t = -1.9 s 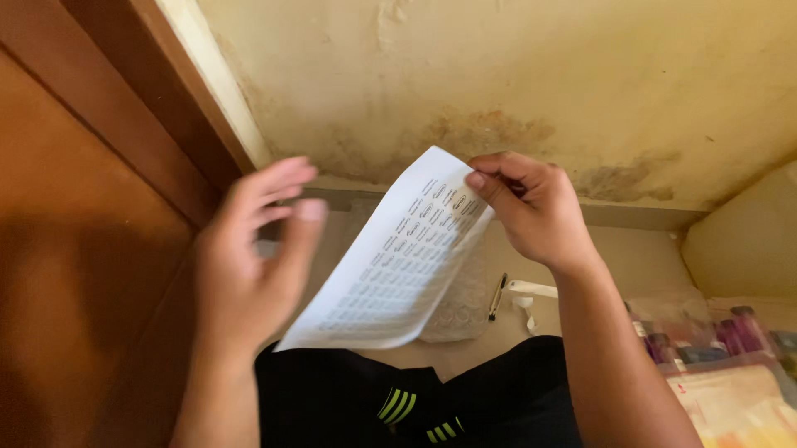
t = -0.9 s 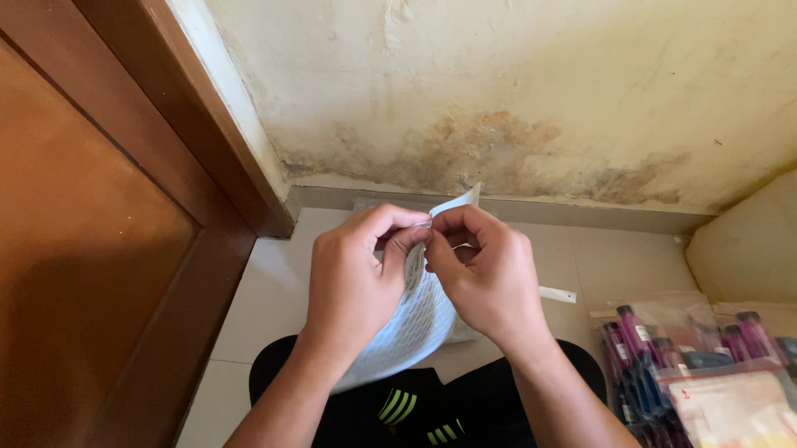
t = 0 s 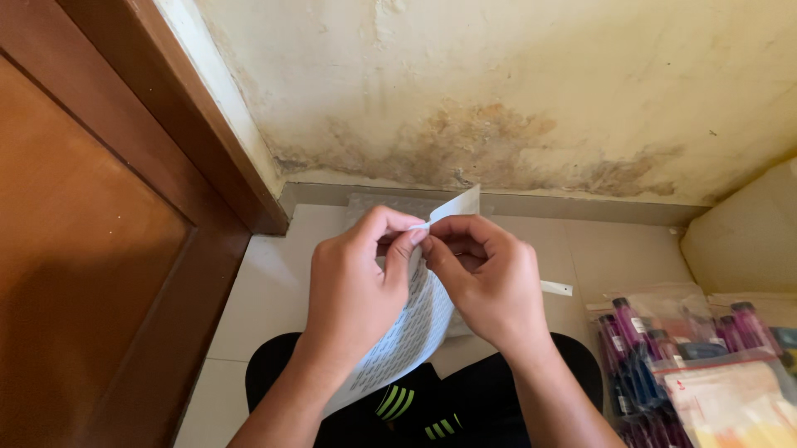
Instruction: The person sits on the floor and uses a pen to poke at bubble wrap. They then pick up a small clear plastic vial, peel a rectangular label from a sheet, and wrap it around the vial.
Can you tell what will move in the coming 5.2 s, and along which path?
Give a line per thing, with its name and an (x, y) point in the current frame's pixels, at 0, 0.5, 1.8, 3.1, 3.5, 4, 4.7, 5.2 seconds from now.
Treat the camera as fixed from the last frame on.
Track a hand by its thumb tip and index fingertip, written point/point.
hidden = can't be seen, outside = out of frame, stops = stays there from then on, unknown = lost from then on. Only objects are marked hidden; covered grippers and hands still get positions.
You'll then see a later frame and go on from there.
white printed label sheet: (413, 317) (426, 318) (300, 327) (369, 296) (390, 286) (392, 284) (392, 278) (374, 260)
long white paper strip: hidden hidden (723, 329) (613, 299) (626, 296) (603, 270) (546, 256) (503, 246)
short white paper scraps: (555, 289) (555, 289) (555, 289) (565, 243) (562, 233) (545, 216) (517, 212) hidden
left hand: (416, 231)/(422, 234) (427, 248)/(422, 249) (144, 288)/(141, 285) (289, 260)/(286, 251) (329, 253)/(316, 243) (351, 271)/(332, 244) (329, 256)/(319, 239) (388, 252)/(375, 232)
right hand: (428, 247)/(429, 238) (454, 254)/(453, 248) (784, 237)/(771, 230) (528, 316)/(515, 297) (529, 292)/(526, 274) (517, 245)/(515, 241) (518, 275)/(515, 276) (523, 232)/(527, 224)

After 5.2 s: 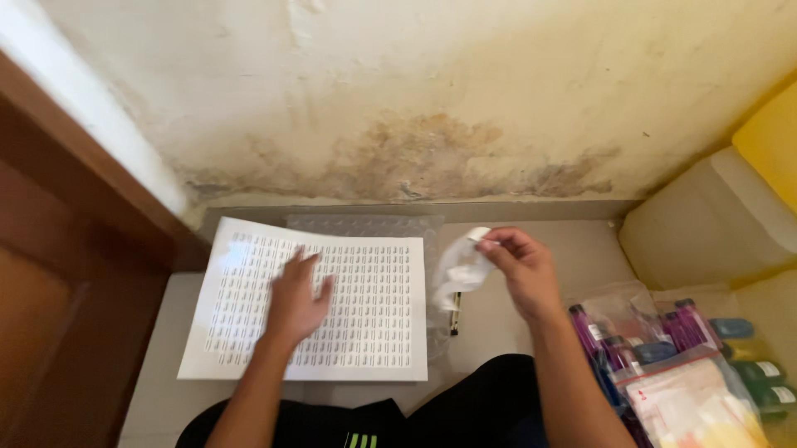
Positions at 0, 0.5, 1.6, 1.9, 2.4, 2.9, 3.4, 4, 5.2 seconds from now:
long white paper strip: (461, 268) (384, 270) (357, 284) (353, 283) (361, 297) (353, 290) (381, 291) (383, 275) (376, 293)
left hand: (335, 285)/(318, 261) (391, 292)/(386, 288) (341, 284)/(348, 287) (366, 287)/(373, 288) (343, 302)/(357, 274) (348, 292)/(349, 251) (382, 300)/(381, 290) (386, 297)/(384, 286) (373, 305)/(377, 293)
right hand: (481, 252)/(484, 242) (399, 266)/(400, 247) (369, 316)/(370, 277) (362, 295)/(362, 278) (393, 288)/(395, 277) (356, 316)/(349, 293) (396, 293)/(393, 275) (401, 288)/(403, 269) (389, 298)/(388, 283)

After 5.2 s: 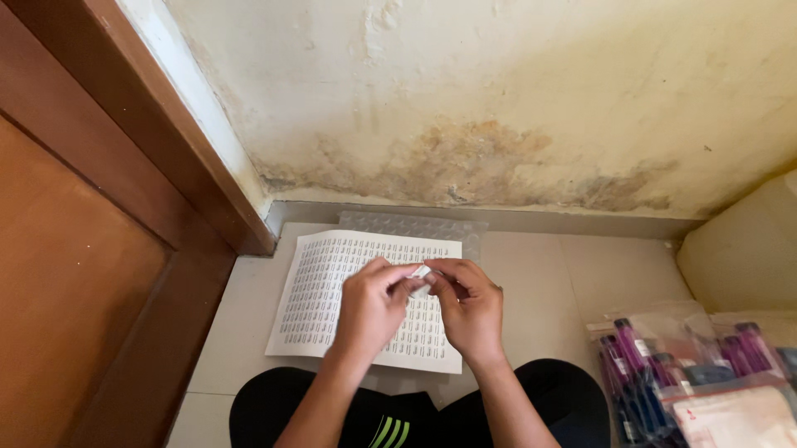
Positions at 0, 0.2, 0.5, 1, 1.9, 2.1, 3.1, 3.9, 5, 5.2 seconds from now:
long white paper strip: (421, 276) (434, 278) (440, 284) (424, 286) (429, 301) (446, 297) (546, 366) hidden hidden hidden
left hand: (418, 287)/(422, 276) (439, 311)/(431, 269) (434, 301)/(429, 300) (425, 295)/(423, 278) (423, 308)/(432, 300) (448, 322)/(438, 284) (541, 382)/(549, 356) (314, 304)/(274, 309) (291, 323)/(309, 304) (308, 313)/(324, 299)
right hand: (433, 282)/(432, 269) (445, 275)/(442, 269) (443, 286)/(439, 279) (443, 294)/(430, 282) (434, 312)/(441, 307) (451, 302)/(458, 305) (545, 396)/(558, 388) outside (440, 325)/(466, 311) (440, 334)/(464, 314)

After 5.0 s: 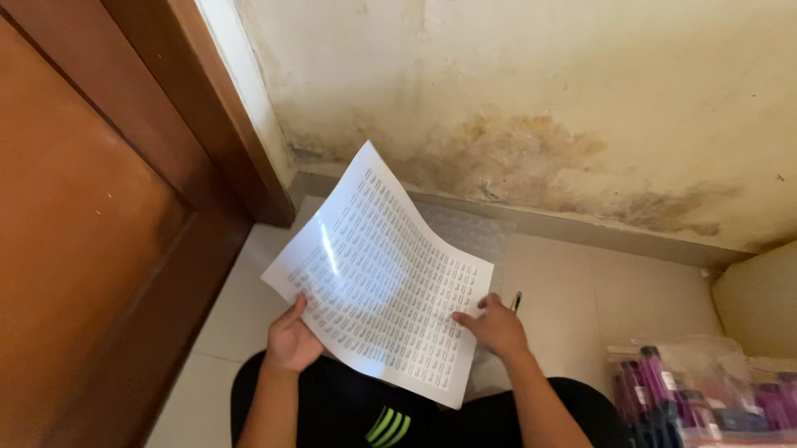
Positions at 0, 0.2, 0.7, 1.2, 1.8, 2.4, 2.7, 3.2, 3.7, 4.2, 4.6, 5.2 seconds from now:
white printed label sheet: (380, 286) (385, 284) (396, 288) (407, 280) (406, 288) (586, 240) (648, 272) (707, 445) outside outside outside (608, 443)
left hand: (305, 297)/(325, 280) (323, 290)/(340, 278) (336, 297)/(330, 301) (312, 303)/(279, 284) (451, 248)/(441, 217) (482, 167)/(484, 163) (511, 202)/(509, 224) (527, 389)/(536, 379) outside (514, 423)/(518, 407) (490, 400)/(497, 378) (476, 385)/(463, 387)
right hand: (455, 321)/(482, 311) (453, 330)/(480, 313) (476, 326)/(510, 313) (501, 288)/(501, 277) (499, 290)/(497, 279) (718, 306)/(717, 282) outside outside outside outside (509, 393)/(512, 389) (483, 385)/(488, 384)

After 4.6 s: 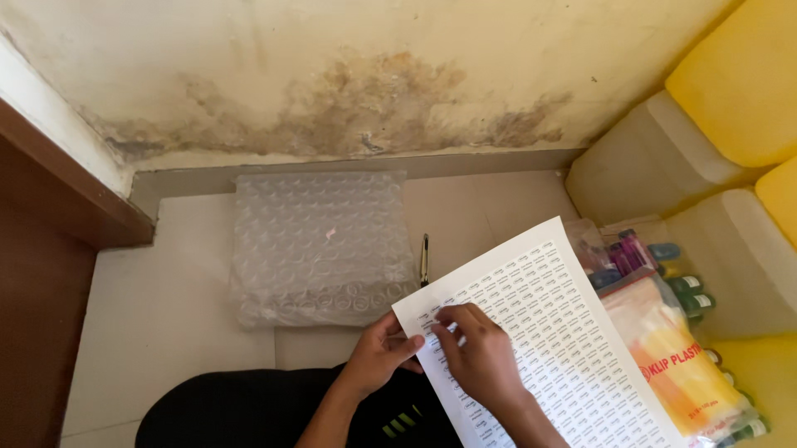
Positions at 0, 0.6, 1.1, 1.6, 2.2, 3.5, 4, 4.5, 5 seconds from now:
white printed label sheet: (542, 348) (529, 340) (532, 342) (533, 343) (533, 344) (491, 299) stops
small rectangular label: hidden hidden hidden hidden hidden (357, 215) (368, 218) (363, 229) (356, 234)
small clear plastic vial: hidden hidden hidden hidden hidden hidden hidden (298, 286) (313, 240)
left hand: (425, 346)/(425, 324) (408, 338)/(397, 345) (410, 341)/(402, 348) (409, 342)/(406, 344) (408, 345)/(407, 346) (344, 319)/(337, 303) (334, 325)/(321, 299) (318, 290)/(302, 282) (303, 234)/(305, 234)
right hand: (438, 334)/(440, 329) (414, 336)/(418, 334) (414, 340)/(420, 338) (415, 341)/(417, 335) (418, 341)/(423, 340) (371, 227)/(355, 215) (381, 226)/(367, 217) (380, 234)/(360, 219) (369, 240)/(355, 226)

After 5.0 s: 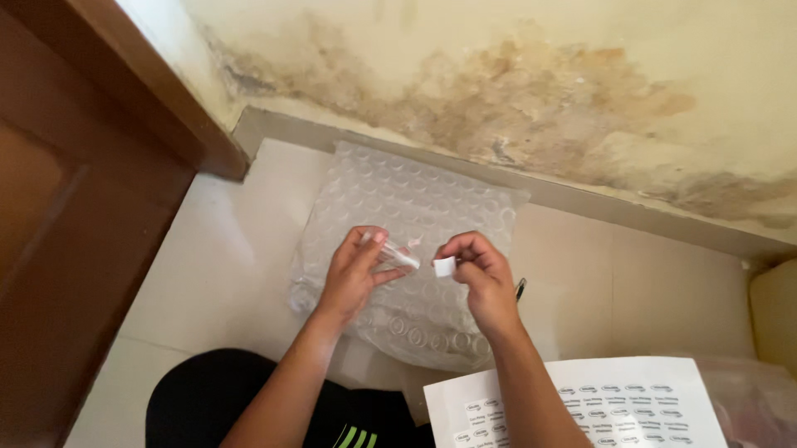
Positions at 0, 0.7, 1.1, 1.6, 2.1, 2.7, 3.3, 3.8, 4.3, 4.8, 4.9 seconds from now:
small rectangular label: (445, 266) (447, 258) (427, 260) (424, 289) (425, 291) (419, 266) (428, 267) (428, 264) (434, 270) stops
small clear plastic vial: (392, 251) (406, 259) (411, 265) (409, 269) (419, 269) (409, 250) (414, 251) (413, 244) (416, 240) (422, 247) (423, 248)
left hand: (384, 242)/(386, 239) (403, 256)/(404, 255) (401, 254)/(408, 257) (395, 250)/(417, 256) (420, 296)/(429, 264) (414, 283)/(412, 242) (414, 275)/(413, 238) (415, 269)/(406, 235) (409, 267)/(405, 237) (414, 276)/(413, 249) (415, 276)/(414, 250)
right hand: (457, 281)/(447, 257) (454, 270)/(455, 260) (443, 264)/(444, 263) (426, 272)/(438, 276) (426, 275)/(447, 273) (439, 275)/(438, 265) (437, 275)/(437, 273) stops

